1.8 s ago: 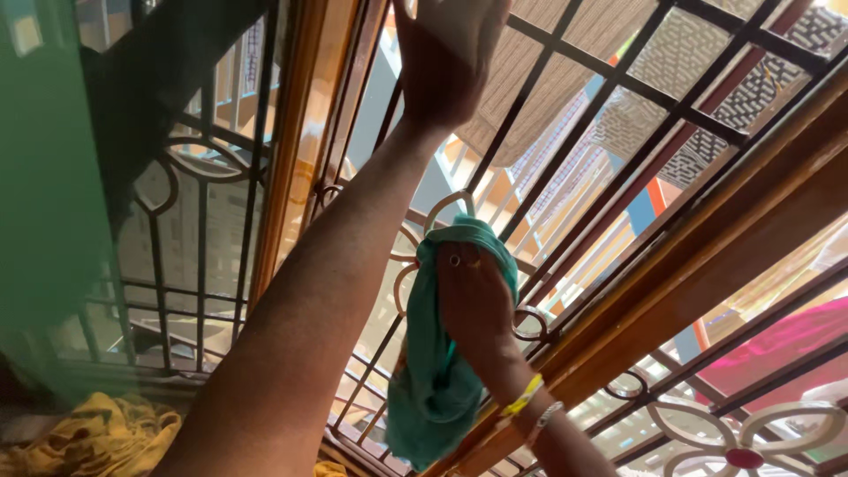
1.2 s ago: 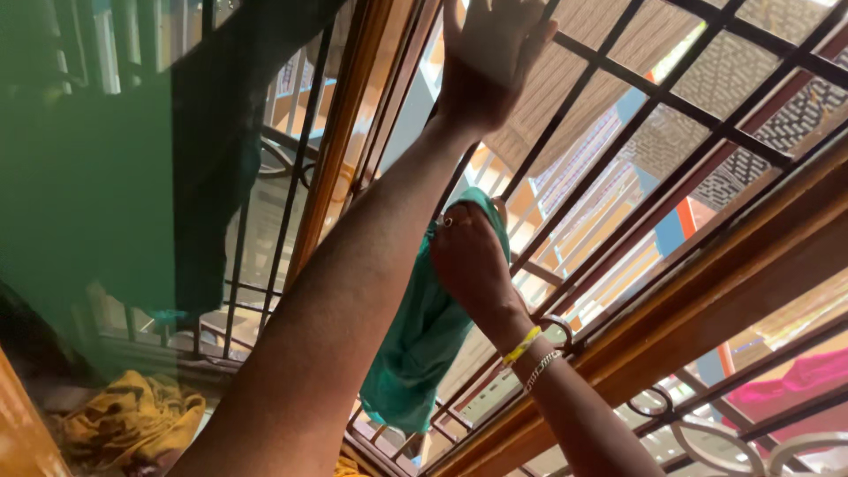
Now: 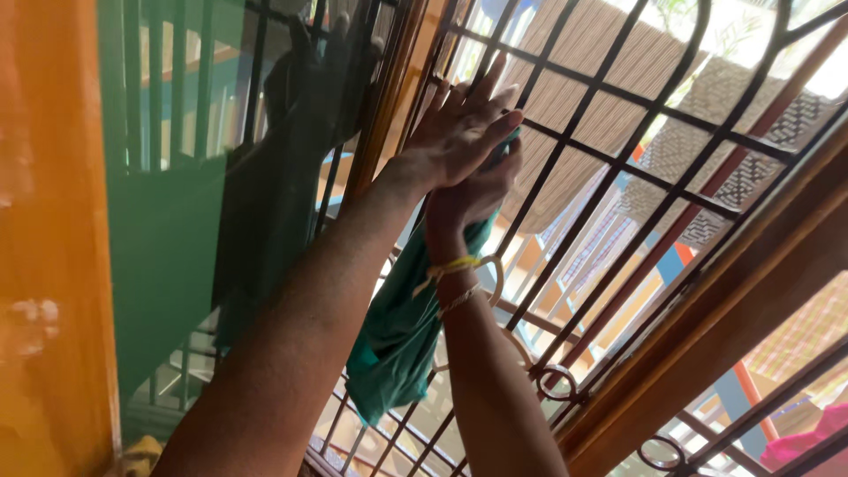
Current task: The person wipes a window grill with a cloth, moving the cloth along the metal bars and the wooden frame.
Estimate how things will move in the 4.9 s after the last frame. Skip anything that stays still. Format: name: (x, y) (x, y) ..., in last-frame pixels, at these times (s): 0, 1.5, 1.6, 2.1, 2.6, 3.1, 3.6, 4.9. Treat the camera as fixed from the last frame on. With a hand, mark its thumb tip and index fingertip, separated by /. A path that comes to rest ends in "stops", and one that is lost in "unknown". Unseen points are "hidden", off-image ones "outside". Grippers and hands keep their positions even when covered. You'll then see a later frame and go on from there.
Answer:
teal cloth: (404, 311) (419, 363) (440, 375) (416, 367) (427, 298) (390, 375) (417, 298) (410, 271)
left hand: (519, 130)/(509, 88) (461, 204)/(447, 158) (448, 261)/(434, 219) (438, 209)/(441, 183) (473, 112)/(462, 122) (426, 239)/(418, 247) (467, 141)/(458, 144) (449, 122)/(451, 107)
right hand: (484, 133)/(500, 138) (481, 228)/(478, 212) (461, 223)/(457, 216) (654, 218)/(658, 187) (732, 202)/(730, 203) (732, 211)/(726, 207) (732, 226)/(718, 215) (751, 219)/(742, 217)

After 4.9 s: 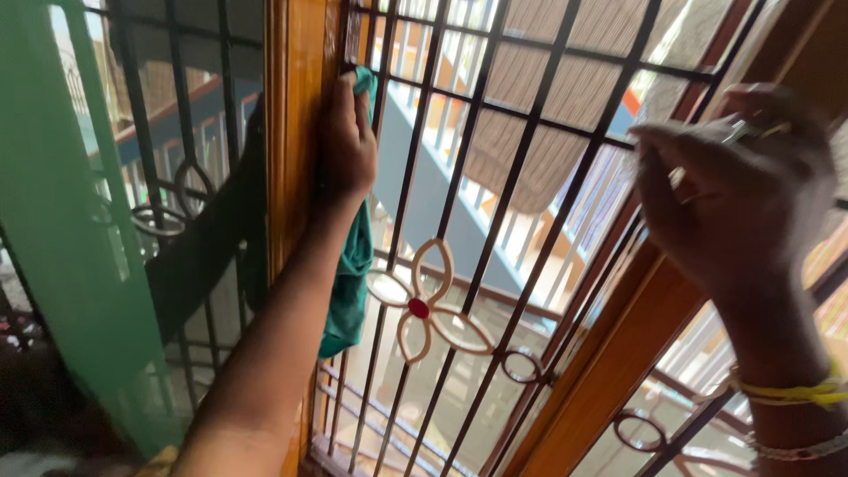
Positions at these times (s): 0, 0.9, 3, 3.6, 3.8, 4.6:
teal cloth: (350, 258) (363, 298) (326, 377) (349, 369) (350, 370) (356, 338)
left hand: (363, 99)/(365, 83) (352, 156)/(357, 150) (338, 278)/(337, 279) (374, 265)/(376, 266) (368, 284)/(365, 281) (350, 284)/(354, 283)
right hand: (650, 145)/(643, 146) (659, 157)/(641, 149) (683, 164)/(666, 151) (685, 170)/(664, 153) unknown

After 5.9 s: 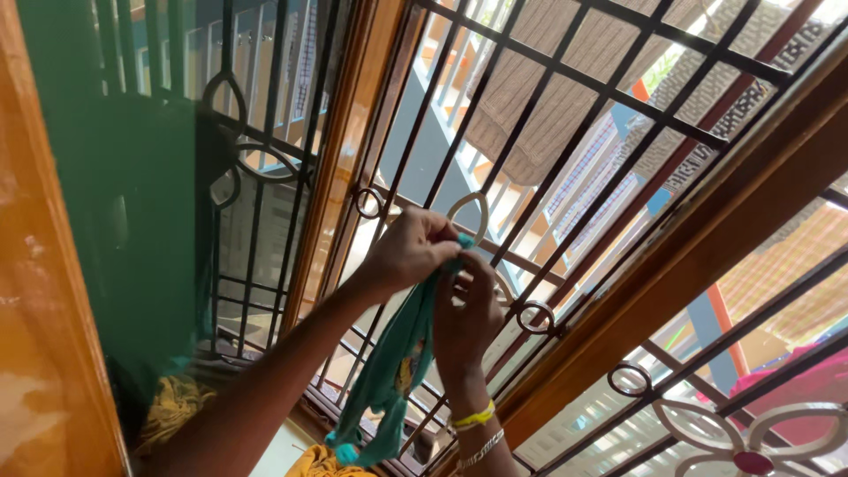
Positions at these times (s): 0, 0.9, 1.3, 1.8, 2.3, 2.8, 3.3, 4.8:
teal cloth: (404, 344) (409, 319) (393, 308) (405, 318) (409, 314) (424, 327) (434, 305) (407, 317)
left hand: (458, 245)/(459, 251) (474, 109)/(436, 60) (478, 110)/(430, 59) (478, 111)/(432, 60) (477, 113)/(431, 64) (476, 110)/(429, 62) (472, 109)/(428, 70) (474, 115)/(426, 62)
right hand: (442, 265)/(463, 248) (474, 257)/(475, 249) (433, 217)/(475, 197) (446, 265)/(445, 230) (460, 221)/(500, 174) (478, 248)/(479, 204) (480, 245)/(478, 228) (439, 286)/(439, 246)

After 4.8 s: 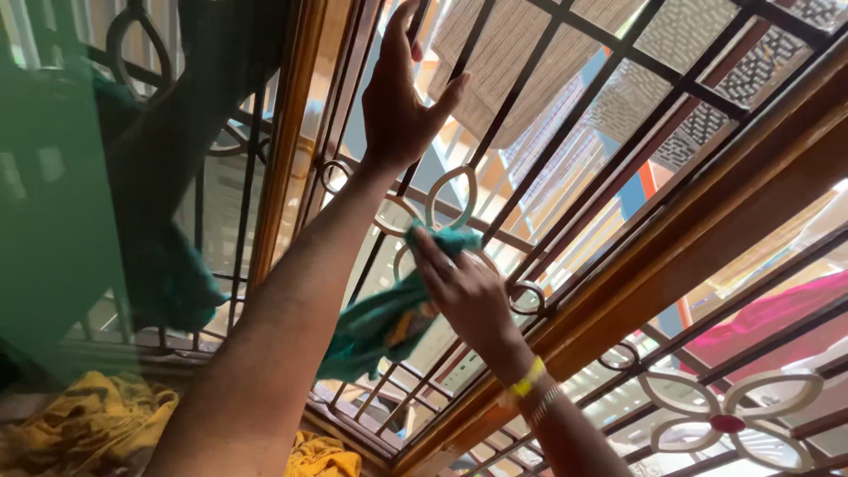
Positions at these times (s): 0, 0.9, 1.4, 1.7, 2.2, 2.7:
teal cloth: (391, 311) (446, 372) (468, 368) (467, 371) (504, 343) (467, 333)
left hand: (465, 77)/(408, 6) (464, 78)/(422, 36) (463, 83)/(429, 40) (463, 83)/(431, 41) (464, 80)/(415, 13) (461, 83)/(414, 30)
right hand: (424, 274)/(424, 231) (489, 307)/(502, 281) (527, 290)/(535, 290) (527, 294)/(542, 279) (562, 257)/(581, 241) (499, 263)/(510, 251)

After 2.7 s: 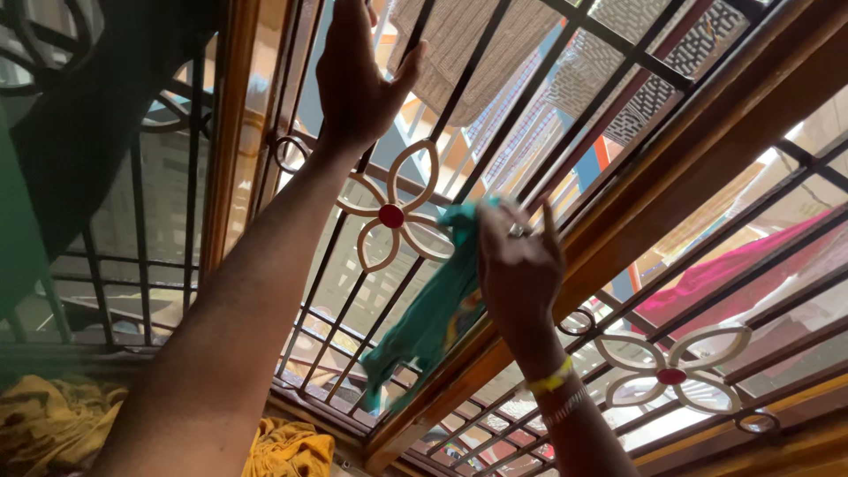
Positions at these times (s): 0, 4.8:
teal cloth: (437, 305) (403, 319)
right hand: (466, 234)/(476, 222) (449, 242)/(451, 233)

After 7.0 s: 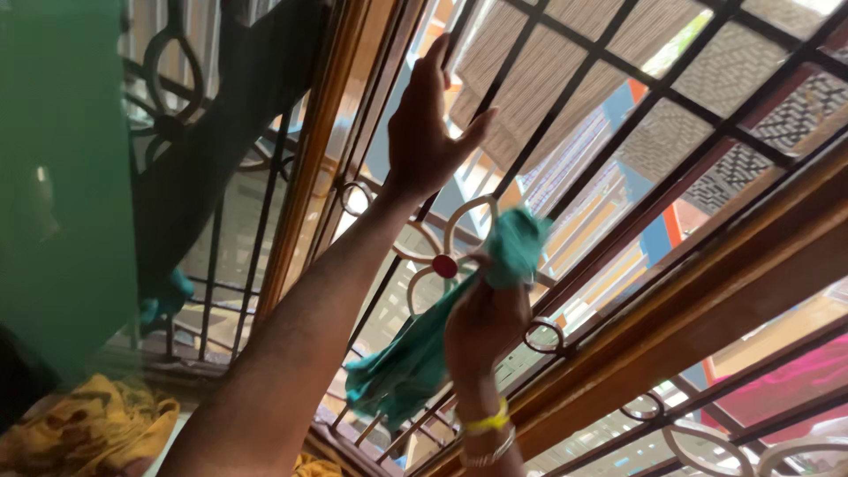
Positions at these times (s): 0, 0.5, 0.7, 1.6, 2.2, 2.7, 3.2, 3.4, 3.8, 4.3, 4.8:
teal cloth: (427, 338) (428, 366) (418, 358) (368, 312) (390, 321) (367, 326) (387, 350) (389, 363) (369, 337) (377, 351) (383, 312)
left hand: (495, 113)/(440, 40) (499, 123)/(444, 44) (467, 183)/(409, 109) (410, 221)/(414, 217) (389, 254)/(405, 231) (422, 246)/(427, 241) (417, 273)/(420, 254) (414, 268)/(432, 253) (393, 260)/(413, 241) (366, 266)/(368, 265) (389, 240)/(395, 240)
right hand: (492, 261)/(489, 240) (443, 256)/(439, 239) (445, 261)/(433, 269) (638, 298)/(637, 301) (647, 291)/(644, 298) (646, 288)/(639, 296) (650, 290)/(641, 292) (651, 291)/(641, 293) (649, 297)/(639, 296) (649, 296)/(640, 300) (657, 297)/(646, 297)

